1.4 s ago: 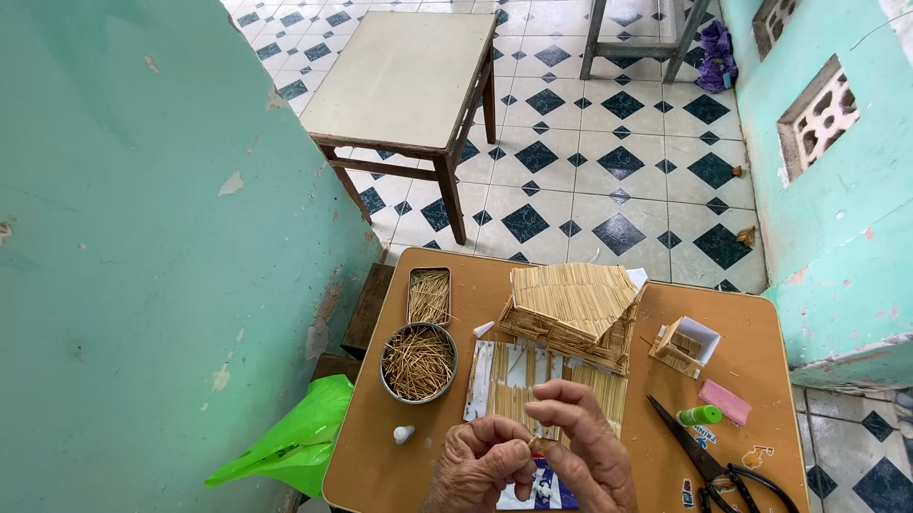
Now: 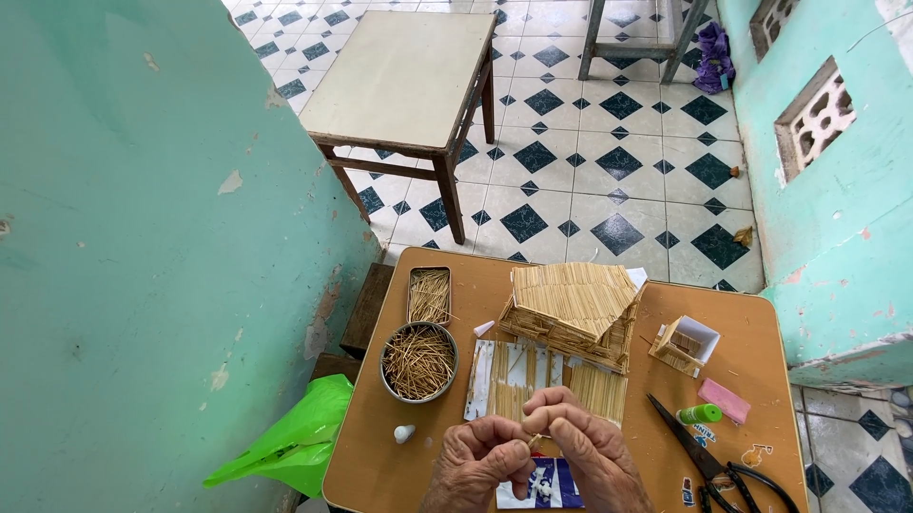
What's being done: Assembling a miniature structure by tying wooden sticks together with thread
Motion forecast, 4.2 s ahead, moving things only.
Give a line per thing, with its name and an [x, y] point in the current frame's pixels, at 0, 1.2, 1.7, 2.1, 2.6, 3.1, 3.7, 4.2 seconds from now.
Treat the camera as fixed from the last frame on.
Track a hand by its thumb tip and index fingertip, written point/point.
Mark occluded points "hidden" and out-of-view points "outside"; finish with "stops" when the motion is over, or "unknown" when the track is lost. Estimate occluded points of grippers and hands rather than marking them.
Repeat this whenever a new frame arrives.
left hand: [525, 446]/[530, 443] [534, 464]/[537, 462] [529, 445]/[530, 439] [532, 444]/[533, 440] [535, 441]/[536, 436] [533, 439]/[536, 436] [537, 443]/[542, 438] [538, 450]/[541, 422]
right hand: [558, 419]/[527, 428] [543, 454]/[534, 460] [537, 439]/[526, 432] [557, 424]/[538, 423] [548, 439]/[553, 418] [552, 445]/[547, 423] [545, 443]/[538, 434] [559, 430]/[556, 430]

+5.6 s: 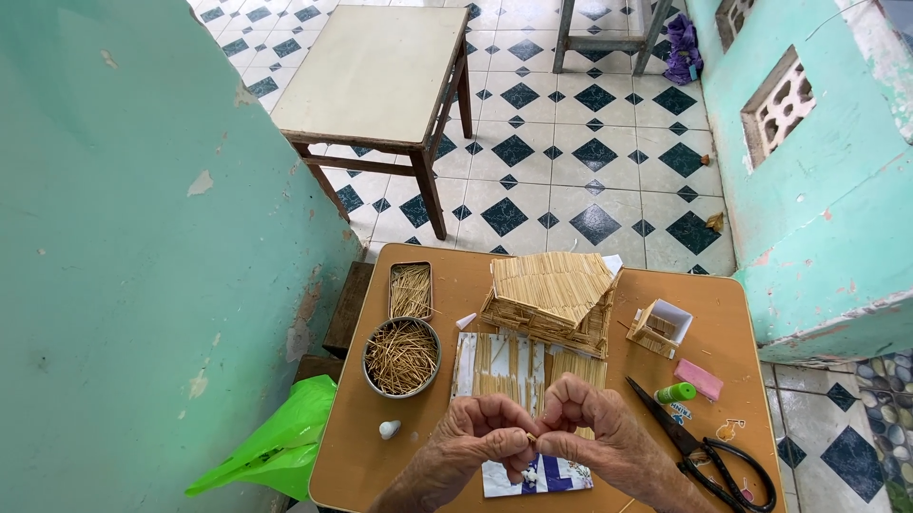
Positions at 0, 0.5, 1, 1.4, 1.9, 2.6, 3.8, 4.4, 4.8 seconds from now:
thin wooden stick: [531, 437] [544, 434] [556, 431] [560, 426] [554, 427] [545, 428] [565, 400] [600, 374] [604, 399]
left hand: [527, 435]/[535, 436] [538, 446]/[543, 449] [553, 477]/[529, 368] [512, 410]/[514, 447] [547, 435]/[552, 423] [537, 425]/[538, 423] [549, 413]/[560, 385] [461, 395]/[470, 371] [536, 430]/[544, 417]
right hand: [537, 439]/[553, 428] [538, 447]/[558, 440] [558, 433]/[582, 430] [563, 431]/[587, 427] [546, 436]/[565, 428] [553, 433]/[550, 429] [583, 408]/[580, 410] [611, 385]/[610, 385] [618, 409]/[620, 405]

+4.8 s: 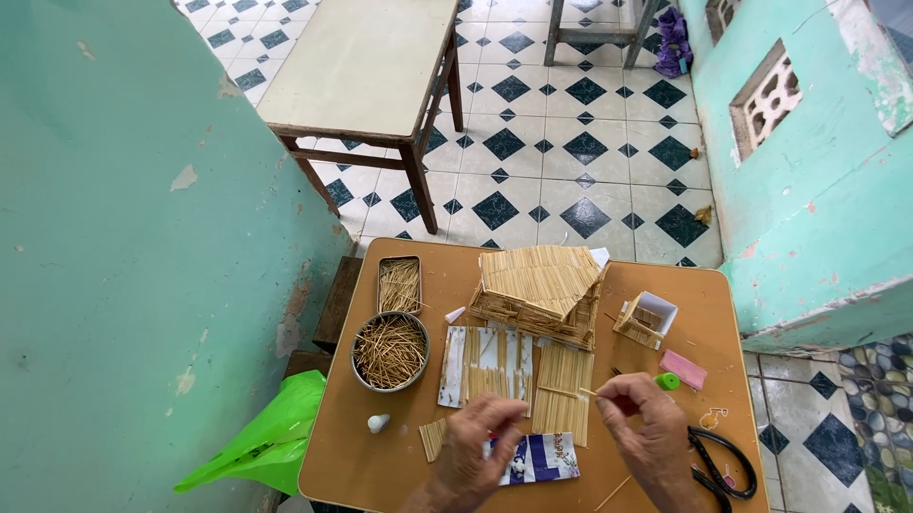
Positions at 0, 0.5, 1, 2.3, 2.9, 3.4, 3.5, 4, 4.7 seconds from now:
left hand: [521, 424]/[530, 411] [593, 488]/[581, 434] [592, 482]/[581, 433] [589, 481]/[577, 434] [588, 481]/[578, 436] [585, 479]/[579, 435] [583, 475]/[578, 435] [560, 437]/[583, 390] [565, 438]/[582, 395]

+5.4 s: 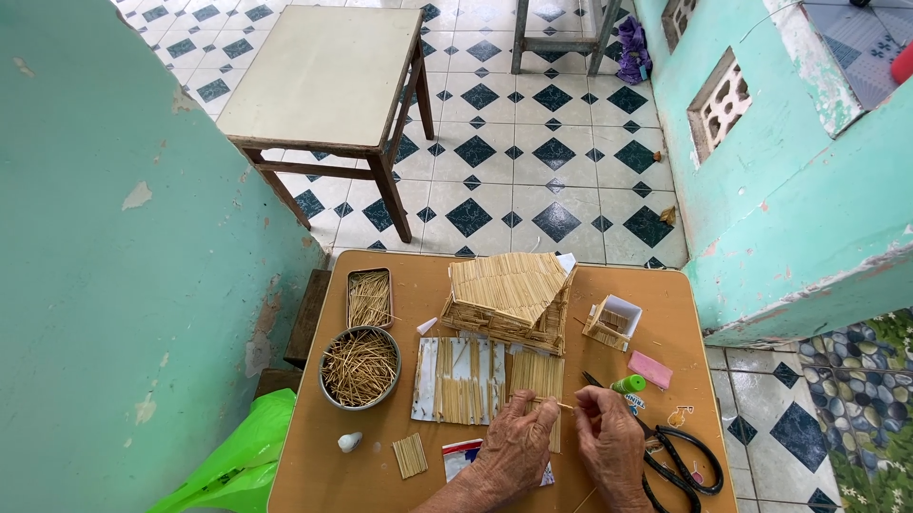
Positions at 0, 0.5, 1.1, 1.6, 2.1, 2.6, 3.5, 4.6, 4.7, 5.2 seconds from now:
left hand: [539, 441]/[553, 401] [538, 437]/[555, 386] [531, 433]/[546, 381] [531, 429]/[544, 376] [529, 431]/[546, 376] [529, 431]/[544, 374] [528, 431]/[544, 376] [527, 424]/[543, 371] [528, 424]/[543, 371] [527, 403]/[533, 387]
right hand: [578, 410]/[581, 396] [562, 406]/[563, 398] [554, 402]/[557, 394] [565, 403]/[564, 383] [559, 407]/[558, 397] [554, 406]/[558, 398] [555, 401]/[551, 387] [542, 402]/[556, 392] [547, 401]/[556, 394] [553, 400]/[553, 397]

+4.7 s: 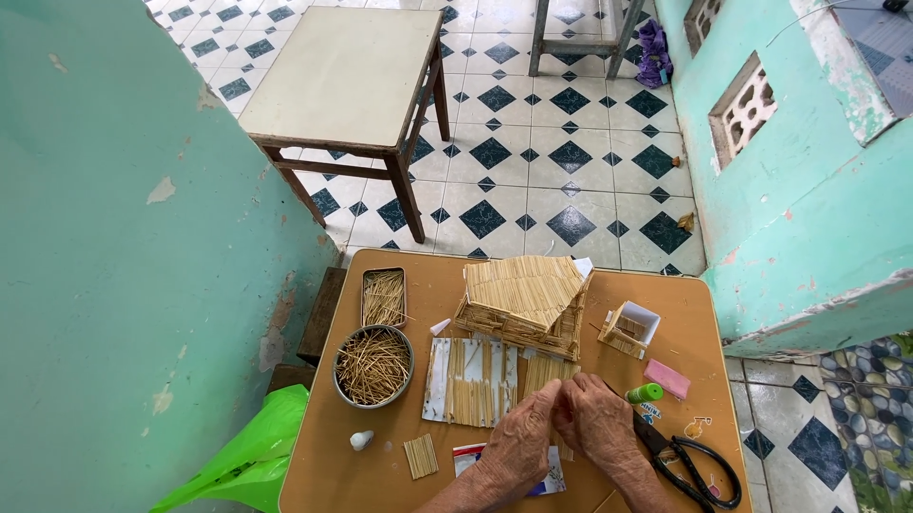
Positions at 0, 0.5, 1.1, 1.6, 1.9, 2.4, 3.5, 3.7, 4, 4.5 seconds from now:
left hand: [540, 429]/[557, 376] [539, 408]/[545, 392] [551, 412]/[554, 396] [553, 406]/[555, 400] [552, 403]/[552, 402] [547, 416]/[548, 408] [544, 431]/[546, 407] [539, 429]/[547, 409] [537, 426]/[547, 408] [549, 420]/[560, 400]
right hand: [559, 407]/[568, 399] [565, 406]/[566, 403] [562, 420]/[566, 395] [569, 406]/[570, 401] [561, 413]/[566, 398] [555, 414]/[561, 404] [571, 410]/[572, 400] stops

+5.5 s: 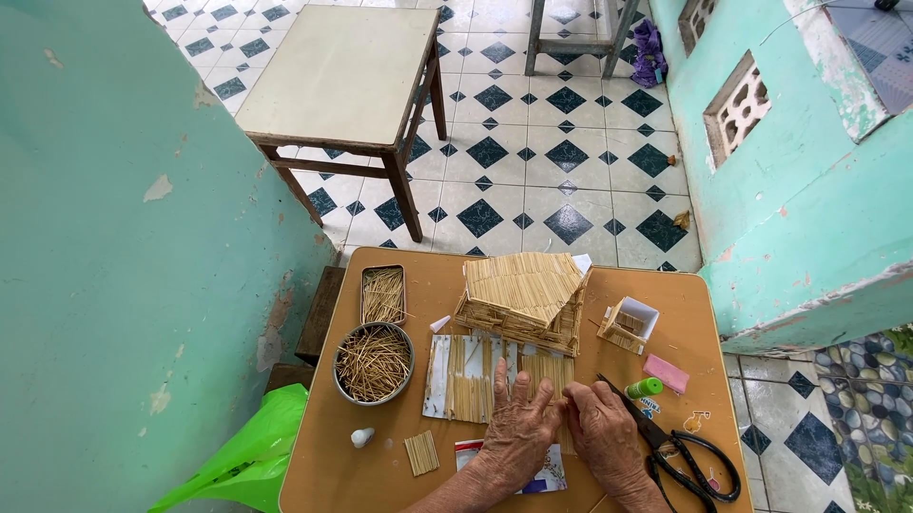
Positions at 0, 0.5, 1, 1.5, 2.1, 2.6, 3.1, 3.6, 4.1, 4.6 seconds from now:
thin wooden stick: [561, 405] [561, 404] hidden hidden hidden [580, 405] [574, 404] stops
left hand: [549, 411]/[559, 397] [527, 420]/[542, 393] [551, 437]/[572, 401] [556, 445]/[571, 395] [558, 431]/[578, 408] [548, 430]/[571, 408] [550, 433]/[572, 407] [559, 428]/[575, 386] [525, 449]/[548, 415] [540, 437]/[562, 396]
right hand: [567, 401]/[570, 390] [574, 403]/[578, 399] [578, 402]/[581, 398] [581, 404]/[586, 399] [582, 406]/[587, 400] [603, 411]/[598, 395] [589, 416]/[589, 401] [590, 414]/[583, 400] [594, 420]/[584, 399] [592, 426]/[580, 400]

